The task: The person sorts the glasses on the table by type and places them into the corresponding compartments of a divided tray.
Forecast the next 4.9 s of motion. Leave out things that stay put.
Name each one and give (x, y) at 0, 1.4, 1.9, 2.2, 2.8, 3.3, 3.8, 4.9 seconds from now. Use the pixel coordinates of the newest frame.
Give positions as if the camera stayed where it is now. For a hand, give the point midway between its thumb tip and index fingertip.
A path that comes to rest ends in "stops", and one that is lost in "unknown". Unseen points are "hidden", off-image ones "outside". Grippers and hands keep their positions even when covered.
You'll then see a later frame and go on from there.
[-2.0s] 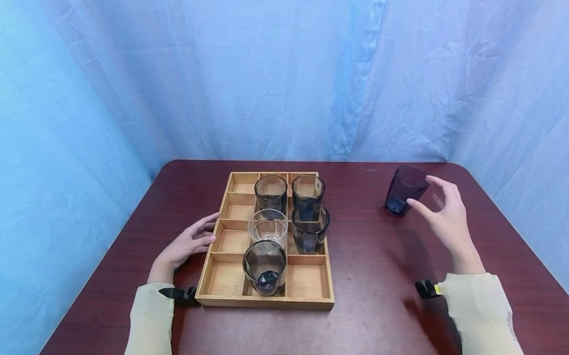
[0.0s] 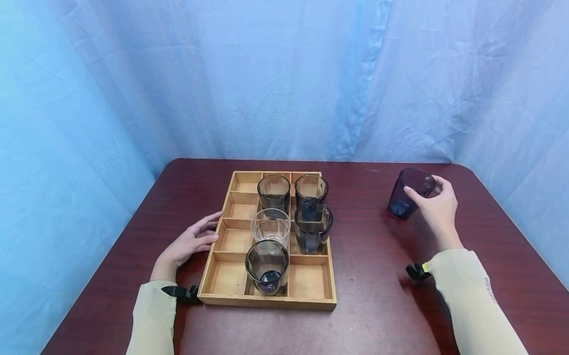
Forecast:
dark purple tinted glass: (411, 192) (380, 213) (365, 226) (358, 233) (340, 244) (330, 248) (325, 255) (320, 259)
right hand: (424, 180) (391, 204) (377, 217) (369, 225) (350, 237) (339, 242) (334, 248) (329, 253)

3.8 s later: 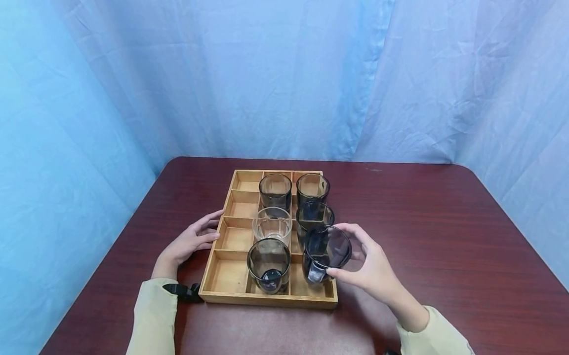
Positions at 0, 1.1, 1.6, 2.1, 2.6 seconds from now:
dark purple tinted glass: (326, 253) (322, 258) (319, 260) stops
right hand: (335, 247) (330, 252) (327, 253) (325, 256) (324, 257)

